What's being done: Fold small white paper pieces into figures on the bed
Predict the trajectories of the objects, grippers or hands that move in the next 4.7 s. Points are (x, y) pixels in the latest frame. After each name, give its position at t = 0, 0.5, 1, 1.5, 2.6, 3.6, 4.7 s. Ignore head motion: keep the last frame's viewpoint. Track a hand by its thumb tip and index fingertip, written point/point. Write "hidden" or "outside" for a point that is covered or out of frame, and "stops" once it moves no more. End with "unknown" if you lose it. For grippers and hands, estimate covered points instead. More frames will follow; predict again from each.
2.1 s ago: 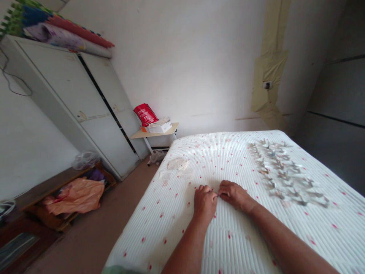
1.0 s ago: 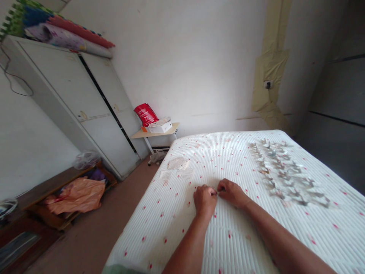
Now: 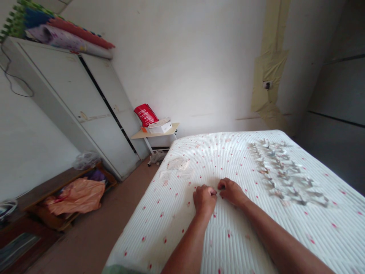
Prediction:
right hand: (224, 193)/(219, 191) (222, 192)/(218, 198) (223, 193)/(218, 196) (220, 194)/(218, 197) (220, 190)/(220, 195) (222, 191)/(218, 191) (221, 192)/(219, 196)

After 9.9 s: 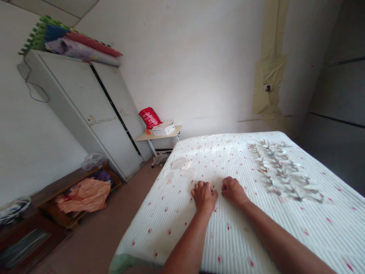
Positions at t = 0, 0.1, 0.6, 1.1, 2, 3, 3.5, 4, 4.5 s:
left hand: (214, 191)/(211, 191) (213, 191)/(211, 191) (214, 191)/(211, 191) (210, 192)/(209, 192) (214, 190)/(209, 187) (214, 191)/(209, 187) (212, 192)/(209, 187) (206, 191)/(206, 187) (213, 193)/(207, 183)

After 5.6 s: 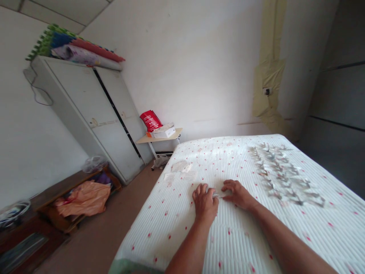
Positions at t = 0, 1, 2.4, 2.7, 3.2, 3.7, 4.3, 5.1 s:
left hand: (215, 198)/(215, 192) (211, 195)/(212, 197) (214, 194)/(214, 197) (212, 190)/(212, 197) stops
right hand: (226, 197)/(223, 192) (224, 192)/(222, 189) (216, 194)/(219, 199) (218, 193)/(219, 194) (218, 200)/(218, 196) (217, 201)/(215, 194) stops

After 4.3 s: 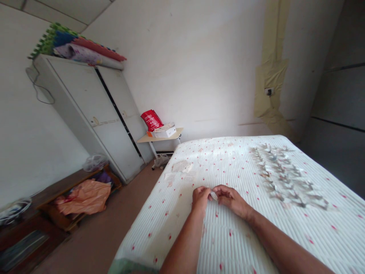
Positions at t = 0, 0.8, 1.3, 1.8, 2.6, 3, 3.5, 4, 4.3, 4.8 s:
small white folded paper: (213, 195) (214, 194) (214, 194) (214, 195) (218, 195) (217, 195) (218, 197) (219, 197) stops
left hand: (210, 189)/(211, 195) (211, 190)/(211, 196) (210, 190)/(210, 196) (210, 189)/(211, 194) (214, 188)/(216, 196) (215, 190)/(216, 197) (216, 193)/(216, 199) (217, 193)/(218, 199) (218, 194)/(218, 202) (221, 199)/(220, 202)
right hand: (218, 199)/(214, 194) (217, 199)/(215, 194) (221, 198)/(214, 199) (220, 197)/(212, 195) (220, 192)/(217, 196) (220, 195)/(216, 195) (220, 193)/(219, 198) (220, 193)/(221, 196) (219, 195)/(220, 192) (220, 194)/(223, 196)

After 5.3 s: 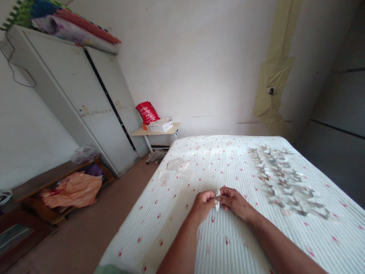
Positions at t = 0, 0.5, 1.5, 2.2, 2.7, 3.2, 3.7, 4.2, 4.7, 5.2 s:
left hand: (216, 202)/(215, 204) (217, 202)/(215, 206) (216, 204)/(214, 208) (216, 208)/(216, 211) (216, 209)/(217, 209) (216, 209)/(216, 211) (214, 209)/(216, 210) (211, 212)/(217, 207) (208, 211)/(219, 203) (211, 205)/(218, 203)
right hand: (216, 197)/(220, 201) (216, 195)/(221, 198) (223, 202)/(222, 209) (221, 201)/(219, 203) (227, 200)/(224, 202) (223, 199)/(220, 200) (231, 198)/(224, 198) (225, 199)/(221, 204) (228, 202)/(220, 199) (226, 199)/(218, 202)

